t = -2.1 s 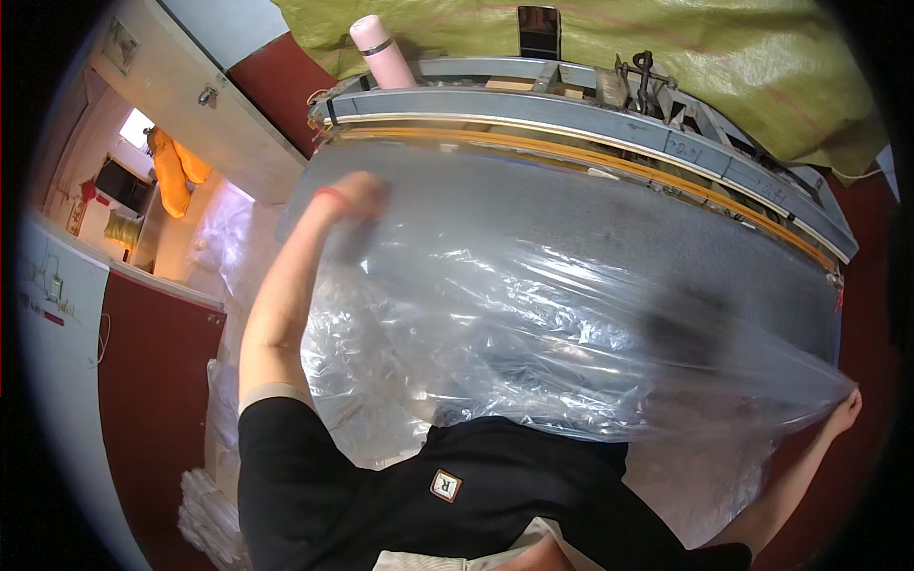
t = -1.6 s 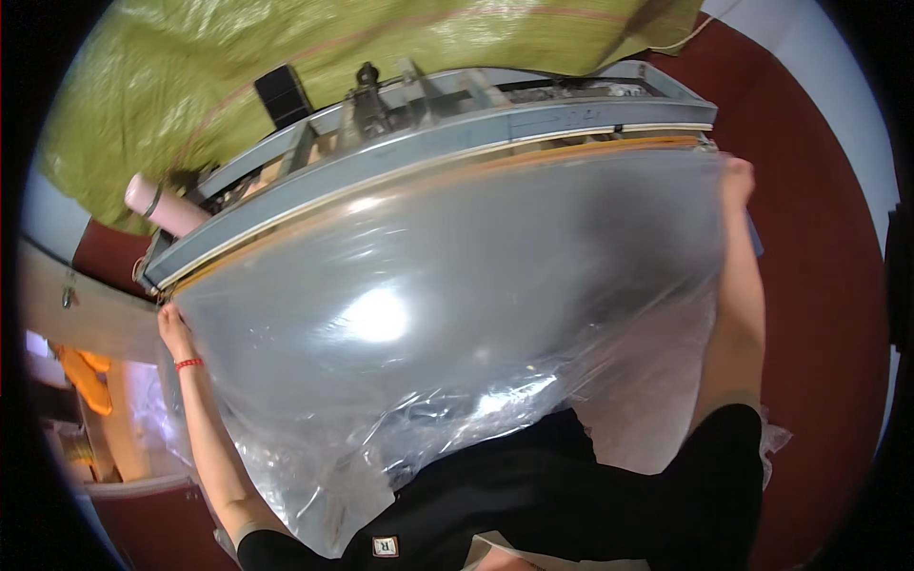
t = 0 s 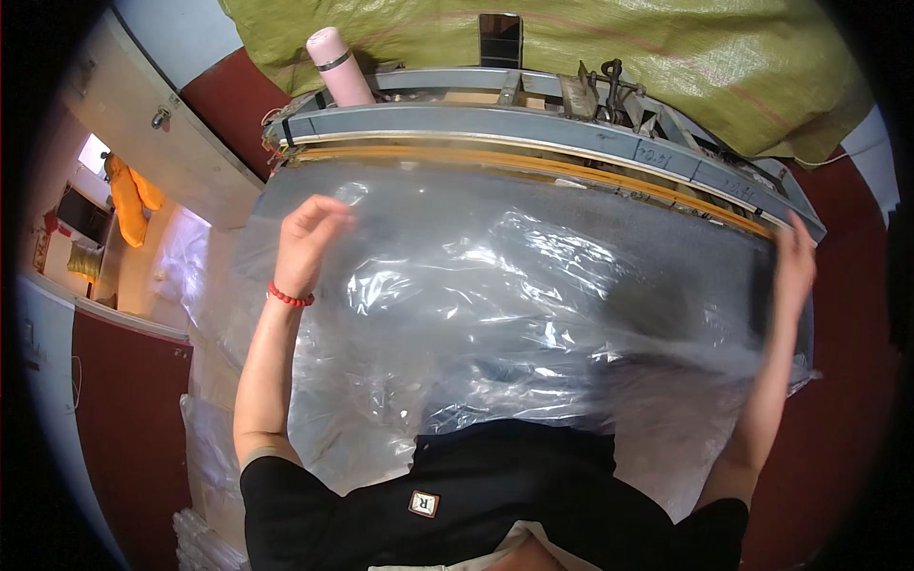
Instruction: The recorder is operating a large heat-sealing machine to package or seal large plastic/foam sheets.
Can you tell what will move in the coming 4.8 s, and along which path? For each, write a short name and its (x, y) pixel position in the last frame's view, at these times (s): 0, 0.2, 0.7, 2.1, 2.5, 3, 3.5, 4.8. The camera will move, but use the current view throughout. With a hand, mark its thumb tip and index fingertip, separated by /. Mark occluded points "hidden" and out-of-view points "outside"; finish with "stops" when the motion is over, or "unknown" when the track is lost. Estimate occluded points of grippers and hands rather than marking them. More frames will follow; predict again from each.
large clear plastic sheet: (493, 314) (471, 341) (526, 379) (629, 370) (685, 371) (585, 384) (507, 343) (564, 319)
left hand: (341, 218)/(344, 215) (345, 242)/(352, 235) (346, 347)/(345, 343) (718, 332)/(714, 330) (768, 331)/(764, 331) (340, 367)/(343, 358) (333, 287)/(339, 269) (360, 184)/(358, 184)
right hand: (784, 236)/(789, 220) (469, 232)/(480, 195) (795, 306)/(794, 301) (810, 314)/(809, 322) (811, 314)/(809, 321) (810, 315)/(811, 320) (808, 316)/(810, 321) (840, 325)/(837, 321)

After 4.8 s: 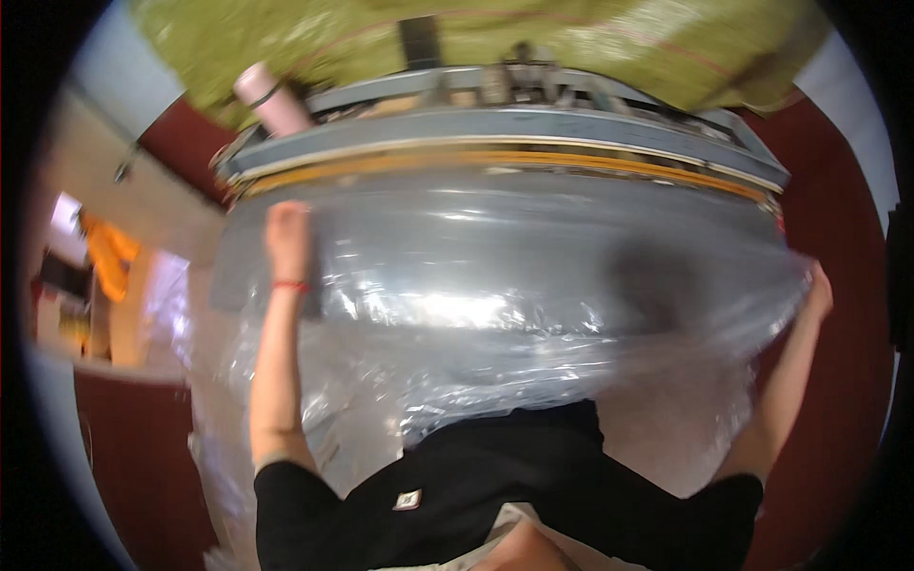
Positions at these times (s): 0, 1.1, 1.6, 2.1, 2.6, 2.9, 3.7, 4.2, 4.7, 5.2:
large clear plastic sheet: (514, 307) (521, 274) (473, 326) (440, 365) (473, 344) (513, 341) (589, 341) (646, 337) (522, 339) (515, 328)
left hand: (302, 211)/(301, 210) (275, 186)/(278, 187) (300, 259)/(301, 256) (288, 361)/(282, 361) (165, 254)/(163, 254) (253, 242)/(242, 232) (735, 336)/(736, 313) (602, 359)/(626, 352) (366, 324)/(354, 305) (414, 277)/(404, 244)
right hand: (817, 267)/(814, 262) (759, 197)/(757, 198) (709, 184)/(716, 166) (595, 232)/(596, 232) (823, 299)/(821, 297) (791, 280)/(792, 284) (785, 275)/(786, 280) stops

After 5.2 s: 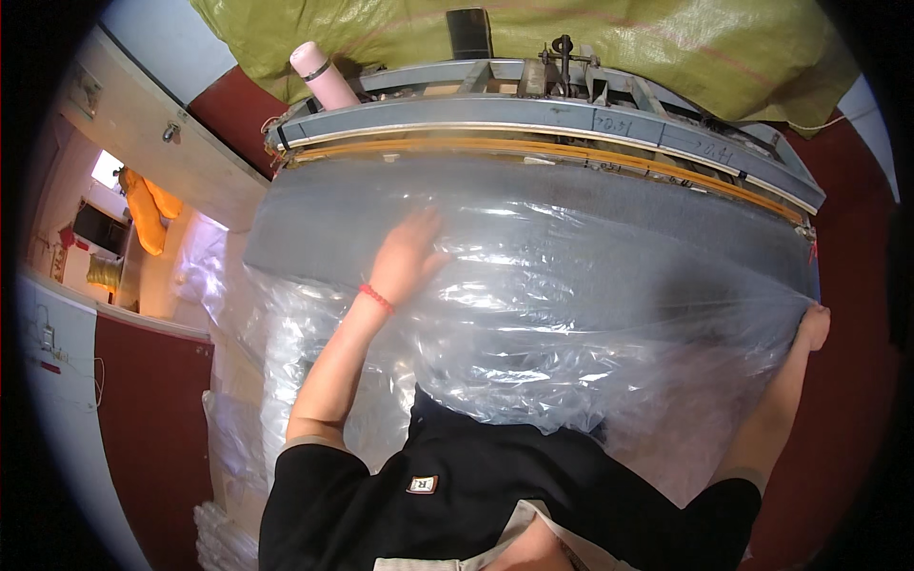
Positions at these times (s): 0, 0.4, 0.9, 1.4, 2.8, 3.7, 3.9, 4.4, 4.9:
large clear plastic sheet: (543, 321) (555, 312) (571, 281) (575, 258) (517, 341) (522, 332) (522, 338) (488, 307) (496, 326)
left hand: (446, 250)/(441, 218) (436, 196)/(428, 181) (356, 152)/(360, 160) (341, 146)/(341, 155) (476, 227)/(470, 220) (408, 366)/(419, 355) (313, 325)/(325, 312) (283, 253)/(290, 222) (364, 251)/(361, 220)
right hand: (820, 303)/(822, 310) (848, 334)/(846, 332) (807, 247)/(806, 250) (786, 212)/(786, 219) (510, 229)/(504, 217) (803, 250)/(802, 249) (827, 283)/(827, 288) (818, 294)/(818, 302) (822, 298)/(820, 304)

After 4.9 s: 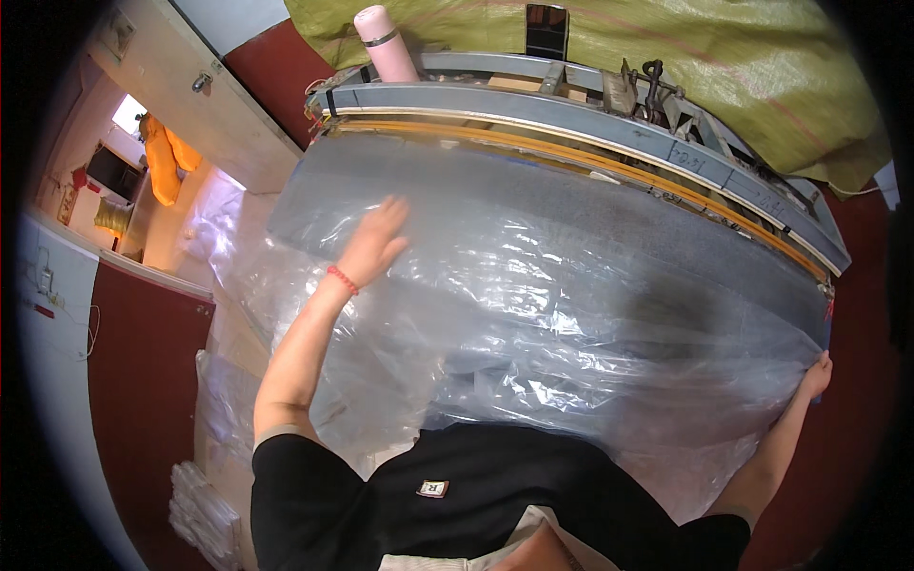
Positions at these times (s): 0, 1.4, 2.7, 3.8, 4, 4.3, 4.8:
large clear plastic sheet: (528, 335) (617, 282) (550, 311) (604, 339) (608, 335) (608, 304) (607, 278)
left hand: (404, 241)/(405, 207) (374, 122)/(373, 133) (434, 259)/(423, 213) (542, 183)/(528, 175) (537, 174)/(526, 171) (432, 132)/(434, 139) (397, 129)/(399, 134)
right hand: (827, 351)/(824, 356) (818, 269)/(815, 274) (785, 359)/(784, 363) (783, 446)/(776, 450) (809, 413)/(802, 414) (811, 294)/(808, 295) (802, 256)/(803, 262)

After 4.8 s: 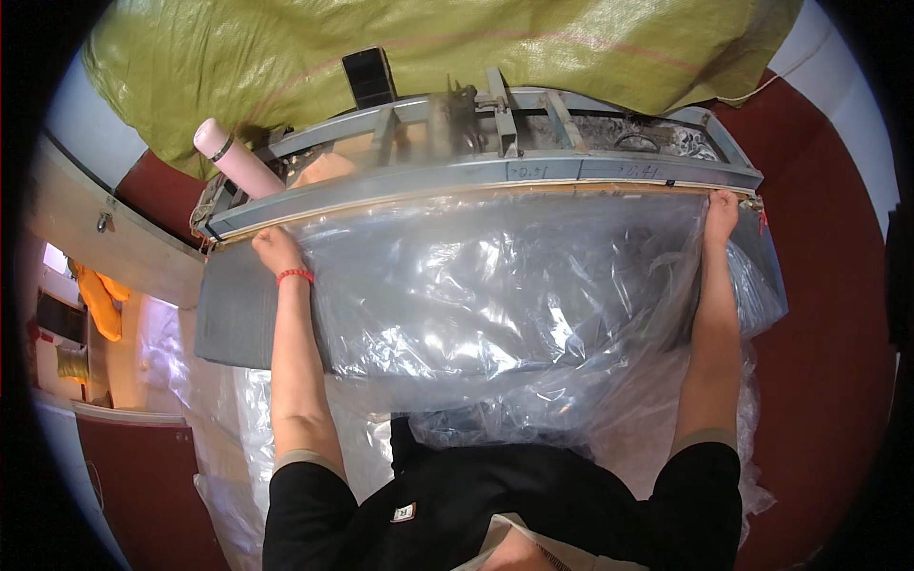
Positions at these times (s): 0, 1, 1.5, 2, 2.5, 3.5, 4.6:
large clear plastic sheet: (500, 300) (475, 400) (470, 398) (355, 348) (406, 327) (312, 397) (271, 399)
left hand: (268, 228)/(272, 231) (426, 314)/(414, 314) (372, 444)/(378, 439) (128, 267)/(124, 273) (240, 281)/(218, 267) (218, 436)/(219, 436) (181, 434)/(182, 423)
right hand: (709, 185)/(712, 191) (670, 286)/(668, 277) (619, 176)/(609, 169) (696, 209)/(689, 214) (764, 253)/(768, 258) (683, 151)/(686, 143) (220, 363)/(188, 317)

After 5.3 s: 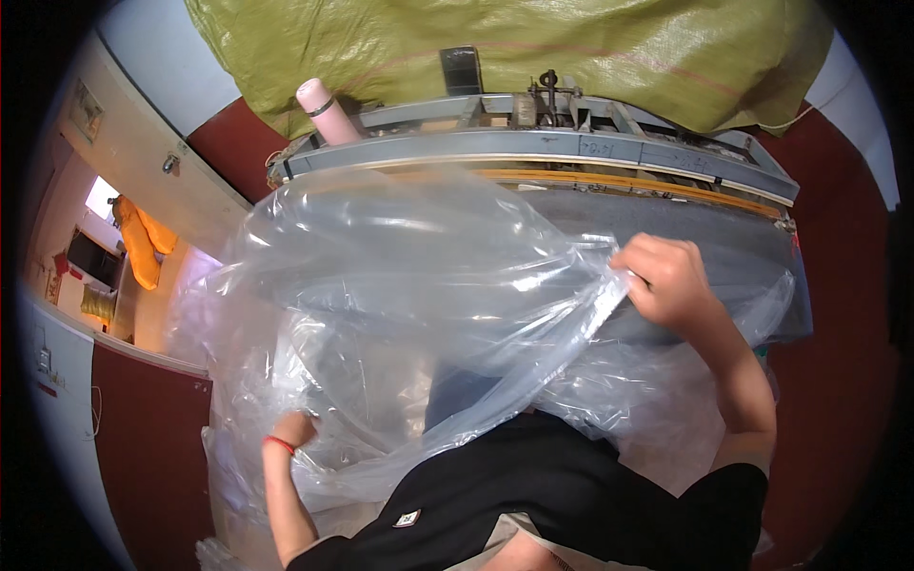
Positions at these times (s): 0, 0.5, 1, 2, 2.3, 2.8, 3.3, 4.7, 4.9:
large clear plastic sheet: (428, 321) (574, 351) (607, 333) (628, 331) (649, 328) (636, 334) (519, 349) (548, 282) (551, 276)
left hand: (314, 430)/(316, 421) (581, 243)/(579, 204) (644, 232)/(648, 223) (600, 249)/(598, 246) (561, 264)/(560, 266) (499, 281)/(498, 282) (365, 233)/(369, 236) (332, 188)/(334, 194) (334, 181)/(335, 188)
right hand: (636, 275)/(623, 262) (651, 458)/(648, 444) (684, 286)/(684, 264) (722, 241)/(714, 243) (771, 273)/(775, 277) (782, 279)/(789, 286) (797, 281)/(799, 286) (754, 210)/(750, 215) (750, 203)/(749, 209)

